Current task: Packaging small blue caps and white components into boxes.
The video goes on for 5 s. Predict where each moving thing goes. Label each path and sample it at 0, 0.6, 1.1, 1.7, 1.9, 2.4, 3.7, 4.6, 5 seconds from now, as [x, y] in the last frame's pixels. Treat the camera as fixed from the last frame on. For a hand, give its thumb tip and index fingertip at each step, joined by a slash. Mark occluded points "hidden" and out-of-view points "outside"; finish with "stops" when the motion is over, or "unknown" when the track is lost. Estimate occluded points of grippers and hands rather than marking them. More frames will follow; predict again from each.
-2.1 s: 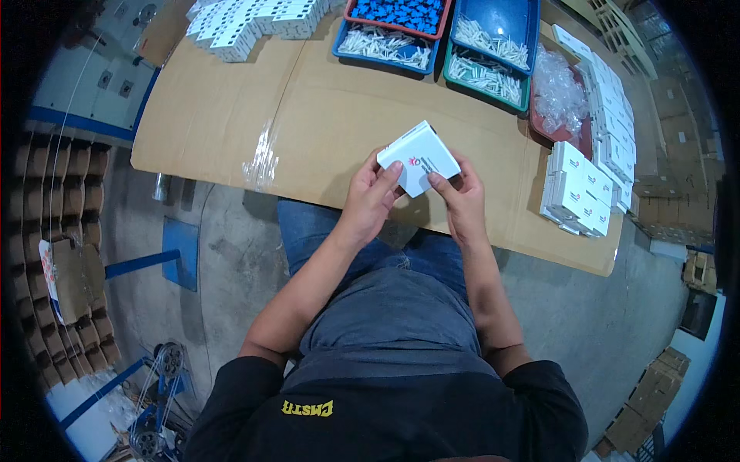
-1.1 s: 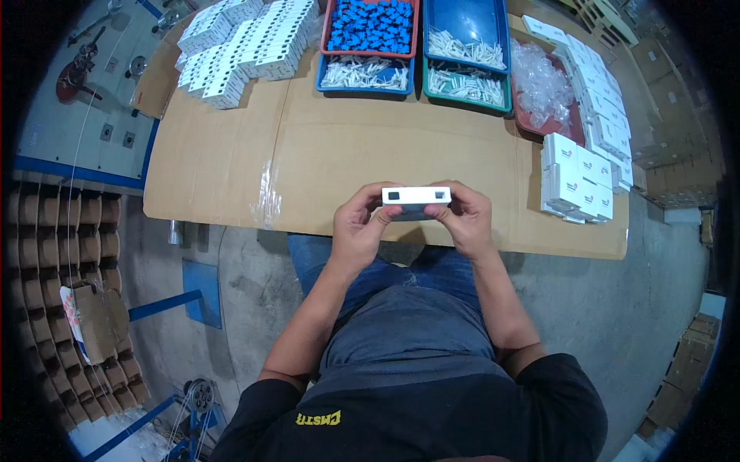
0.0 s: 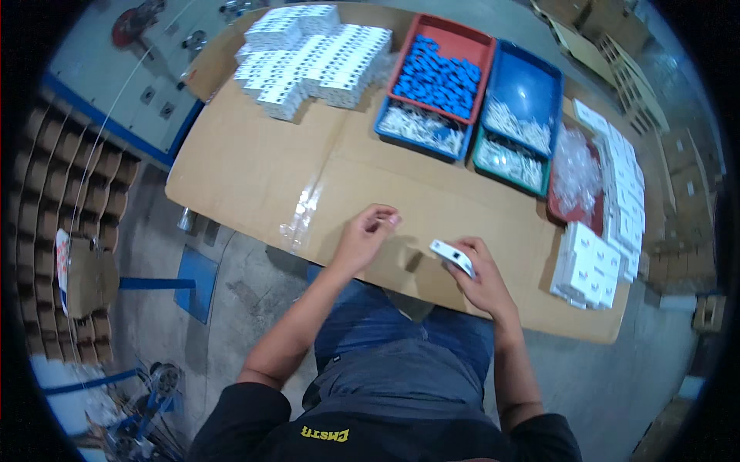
white square plastic box: [452, 258] [402, 86] [358, 18] [345, 17] [345, 17] hidden hidden hidden hidden
white square box base: hidden hidden hidden hidden hidden hidden [572, 283] [570, 274] [587, 259]
white square box lid with logo: hidden hidden hidden hidden hidden hidden [577, 277] [575, 272] [590, 254]
left hand: [391, 217]/[392, 213] [315, 190]/[303, 175] [317, 192]/[305, 176] [318, 195]/[306, 179] [313, 196]/[304, 182] outside unknown
right hand: [454, 266]/[452, 238] [427, 96]/[430, 84] [372, 21]/[383, 18] [365, 20]/[375, 19] [372, 66]/[374, 65] [472, 285]/[471, 282] [482, 285]/[480, 281] [565, 272]/[586, 271] [573, 265]/[608, 255]

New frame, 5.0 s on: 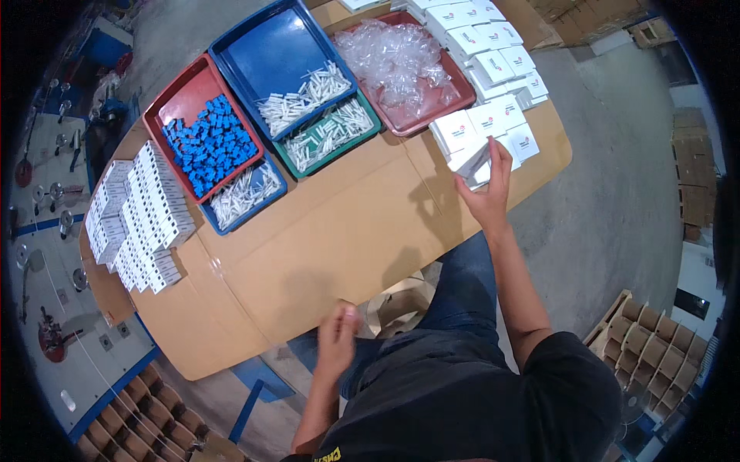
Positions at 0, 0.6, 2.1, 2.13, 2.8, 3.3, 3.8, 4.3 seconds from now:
white square box base: [471, 158] [432, 222] [393, 300] [392, 300] [388, 292] [385, 294] [385, 291] [372, 287]
white square box lid with logo: [471, 152] [438, 224] [399, 299] [397, 299] [393, 292] [390, 293] [390, 288] [378, 287]
left hand: [348, 308]/[356, 320] [384, 239]/[401, 233] [366, 280]/[391, 259] [364, 279]/[392, 260] [362, 277]/[394, 254] [359, 276]/[384, 258] [360, 273]/[382, 253] [334, 286]/[339, 251]
right hand: [461, 171]/[493, 135] [434, 245]/[436, 216] [398, 317]/[383, 285] [401, 315]/[384, 285] [391, 318]/[375, 268] [394, 313]/[377, 270] [399, 306]/[378, 267] [374, 297]/[359, 261]

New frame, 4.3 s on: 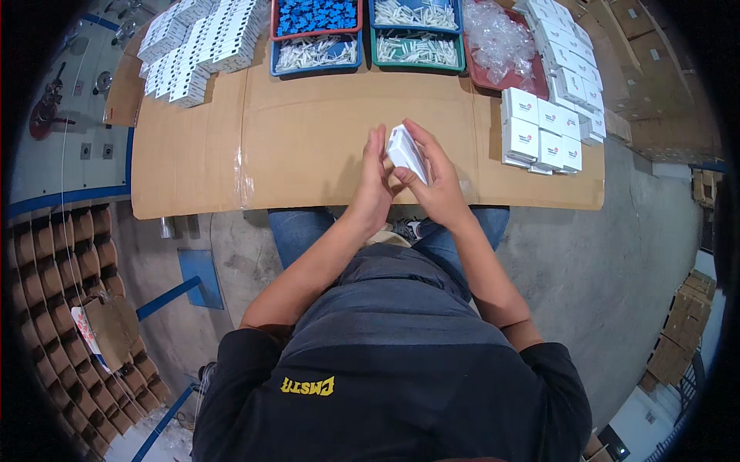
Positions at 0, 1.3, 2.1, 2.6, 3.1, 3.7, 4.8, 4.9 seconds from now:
white square box base: [404, 154] [400, 153] [388, 157] [379, 157] [346, 144] [348, 129] stops
white square box lid with logo: [410, 154] [410, 154] [404, 167] [437, 157] [421, 138] [425, 131] stops
left hand: [367, 133]/[383, 123] [405, 169]/[388, 116] [391, 174]/[379, 129] [355, 142]/[376, 125] [336, 134]/[330, 134] [366, 148]/[326, 124] [360, 163]/[317, 138] [363, 163]/[320, 138]
right hand: [398, 166]/[402, 131] [405, 185]/[420, 131] [409, 182]/[406, 148] [461, 160]/[440, 164] [422, 141]/[430, 134] [420, 147]/[428, 134] [480, 87]/[482, 78] [506, 54]/[507, 49]

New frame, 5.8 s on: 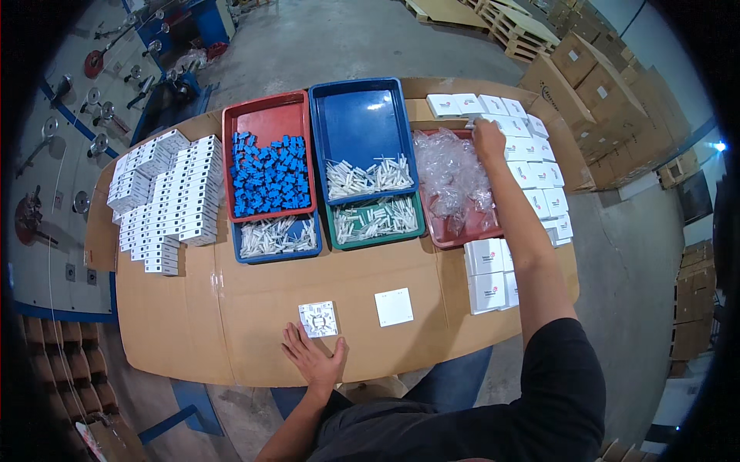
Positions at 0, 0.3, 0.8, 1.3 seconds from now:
small clear plastic bag: [472, 124] [486, 132] [426, 302] [398, 349]
left hand: [340, 341]/[297, 324] [340, 344]/[297, 327] [408, 336]/[398, 313] [392, 345]/[384, 336]
right hand: [477, 128]/[476, 128] [499, 137]/[503, 129] [440, 305]/[443, 285] [416, 351]/[413, 344]

